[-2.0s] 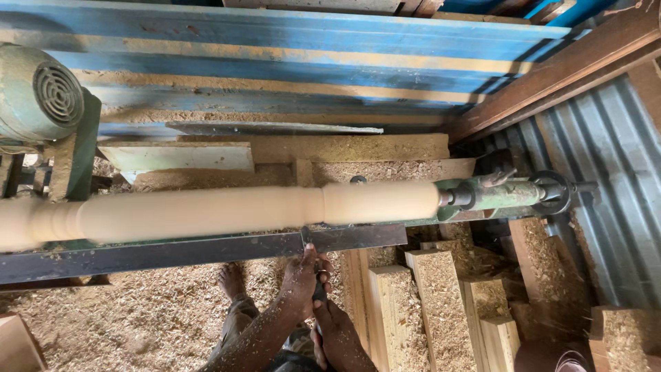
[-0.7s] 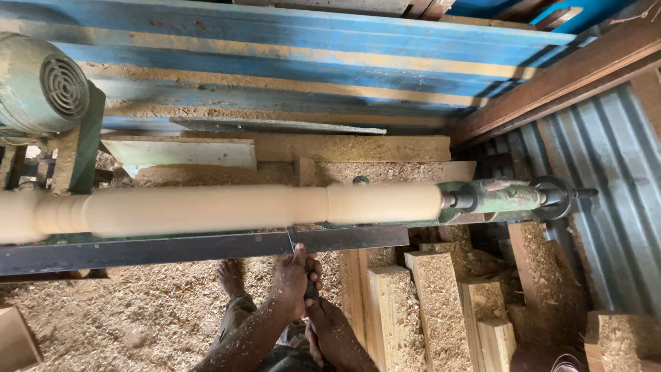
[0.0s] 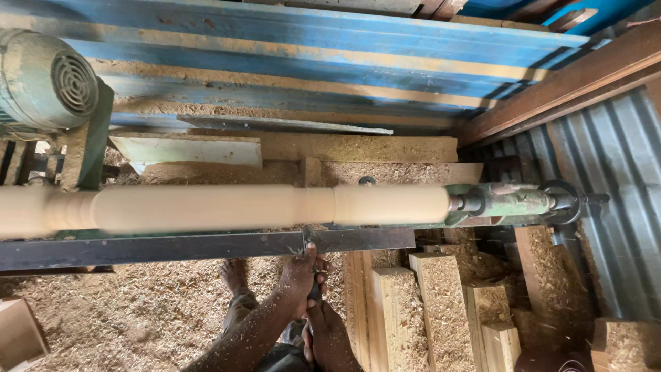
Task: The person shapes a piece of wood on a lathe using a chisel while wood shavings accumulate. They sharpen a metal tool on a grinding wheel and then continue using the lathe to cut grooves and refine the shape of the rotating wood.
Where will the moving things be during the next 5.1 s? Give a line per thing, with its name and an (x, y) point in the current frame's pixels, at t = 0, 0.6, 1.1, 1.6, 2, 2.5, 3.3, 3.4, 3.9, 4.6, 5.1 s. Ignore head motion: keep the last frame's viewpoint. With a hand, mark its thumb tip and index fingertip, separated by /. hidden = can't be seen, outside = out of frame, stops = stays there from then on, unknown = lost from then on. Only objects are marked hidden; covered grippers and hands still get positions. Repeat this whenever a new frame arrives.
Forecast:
left hand: (310, 245)/(324, 261) (321, 247)/(336, 265) (326, 245)/(338, 264) (329, 246)/(339, 264) (329, 249)/(339, 263) (327, 248)/(338, 263) (324, 247)/(335, 263) (322, 247)/(335, 265) (316, 248)/(330, 264) (303, 247)/(320, 264) (299, 248)/(318, 262)

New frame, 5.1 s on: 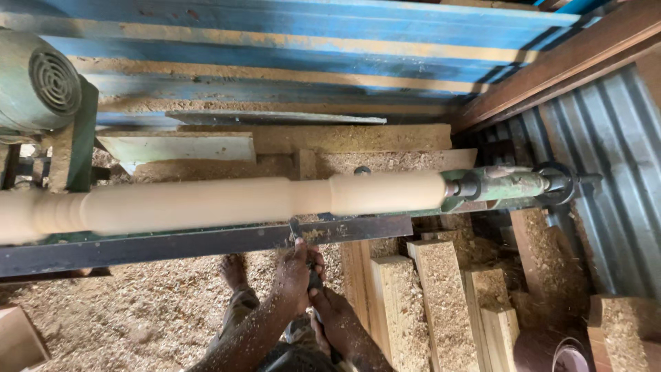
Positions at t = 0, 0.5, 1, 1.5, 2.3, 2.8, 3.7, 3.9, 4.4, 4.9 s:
flat turning chisel with dark handle: (314, 279) (321, 279) (331, 280) (329, 281) (322, 282) (319, 281) (320, 276) (324, 279) (335, 281) (330, 281)
left hand: (299, 239)/(317, 253) (307, 240)/(324, 254) (325, 239)/(339, 254) (328, 241)/(340, 255) (319, 243)/(332, 257) (308, 242)/(326, 257) (303, 240)/(328, 260) (310, 241)/(329, 256) (327, 239)/(342, 254) (327, 244)/(340, 256)
right hand: (314, 289)/(310, 311) (317, 289)/(310, 310) (329, 286)/(317, 304) (326, 288)/(311, 302) (319, 291)/(306, 309) (318, 290)/(312, 311) (324, 288)/(318, 307) (327, 289)/(320, 308) (338, 291)/(330, 308) (326, 294)/(313, 311)

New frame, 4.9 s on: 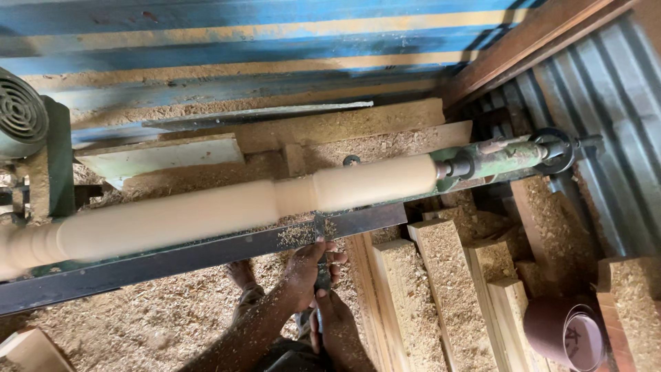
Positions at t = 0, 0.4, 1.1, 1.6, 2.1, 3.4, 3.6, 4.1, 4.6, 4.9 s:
left hand: (318, 239)/(333, 249) (316, 238)/(329, 251) (314, 238)/(330, 253) (308, 240)/(326, 253) (303, 240)/(322, 253) (310, 240)/(330, 243) (321, 242)/(333, 252) (321, 236)/(333, 251) stops
right hand: (320, 290)/(309, 308) (315, 287)/(303, 304) (316, 288)/(311, 308) (311, 289)/(308, 311) (310, 288)/(307, 314) (322, 290)/(317, 311) (317, 289)/(307, 298) (327, 302)/(311, 314) (331, 297)/(314, 303) (344, 294)/(324, 289)

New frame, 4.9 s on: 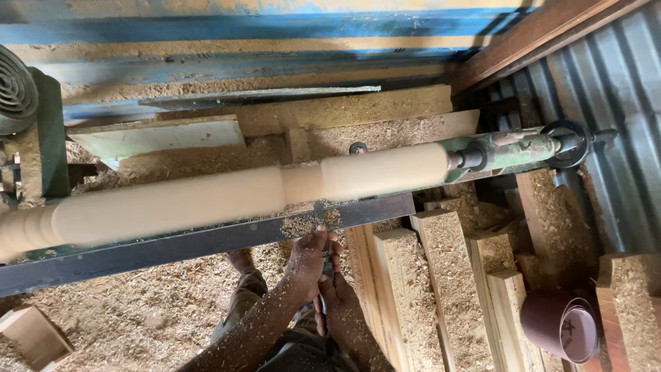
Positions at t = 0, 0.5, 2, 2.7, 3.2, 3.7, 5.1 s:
flat turning chisel with dark handle: (327, 266) (331, 266) (326, 259) (323, 264) (322, 263) (327, 262) (308, 266)
left hand: (321, 228)/(337, 241) (322, 228)/(337, 241) (316, 229)/(342, 239) (320, 228)/(339, 240) (315, 225)/(334, 237) (314, 225)/(334, 235) (309, 234)/(325, 240)
right hand: (346, 285)/(326, 280) (329, 276)/(323, 286) (334, 270)/(328, 285) (323, 277)/(317, 296) (322, 276)/(319, 296) (327, 272)/(326, 289) (315, 277)/(305, 287)

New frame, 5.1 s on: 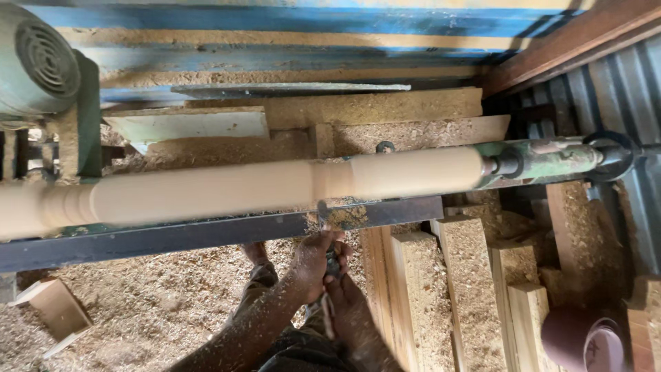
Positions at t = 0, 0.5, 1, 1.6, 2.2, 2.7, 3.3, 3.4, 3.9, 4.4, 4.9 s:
flat turning chisel with dark handle: (333, 263) (337, 261) (329, 250) (270, 327) (138, 339) outside outside stops
left hand: (326, 230)/(341, 238) (328, 224)/(342, 237) (319, 219)/(337, 230) outside/(158, 356) outside outside outside outside outside outside outside
right hand: (330, 274)/(319, 283) (333, 275)/(327, 269) (333, 271)/(328, 270) (266, 352)/(281, 327) outside/(134, 347) outside outside outside outside outside outside

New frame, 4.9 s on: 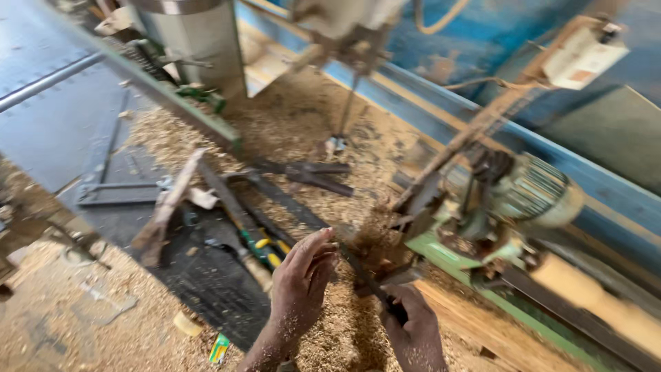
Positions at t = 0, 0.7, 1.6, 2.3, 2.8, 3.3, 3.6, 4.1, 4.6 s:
long narrow metal turning tool: (364, 276) (386, 304) (394, 274) (396, 264) (397, 258) (393, 257) (388, 259) (377, 273) (373, 277)
left hand: (329, 262)/(325, 233) (370, 266)/(363, 237) (415, 254)/(418, 257) (424, 233)/(420, 237) (423, 231)/(413, 235) (420, 230)/(418, 245) (414, 233)/(411, 244) (412, 236)/(406, 252) (411, 234)/(404, 250)
right hand: (384, 309)/(385, 291) (393, 318)/(395, 317) (409, 263)/(401, 258) (405, 257)/(402, 253) (416, 241)/(406, 237) (415, 239)/(399, 236) (408, 242)/(398, 235) (390, 265)/(386, 267) (385, 269)/(370, 267)

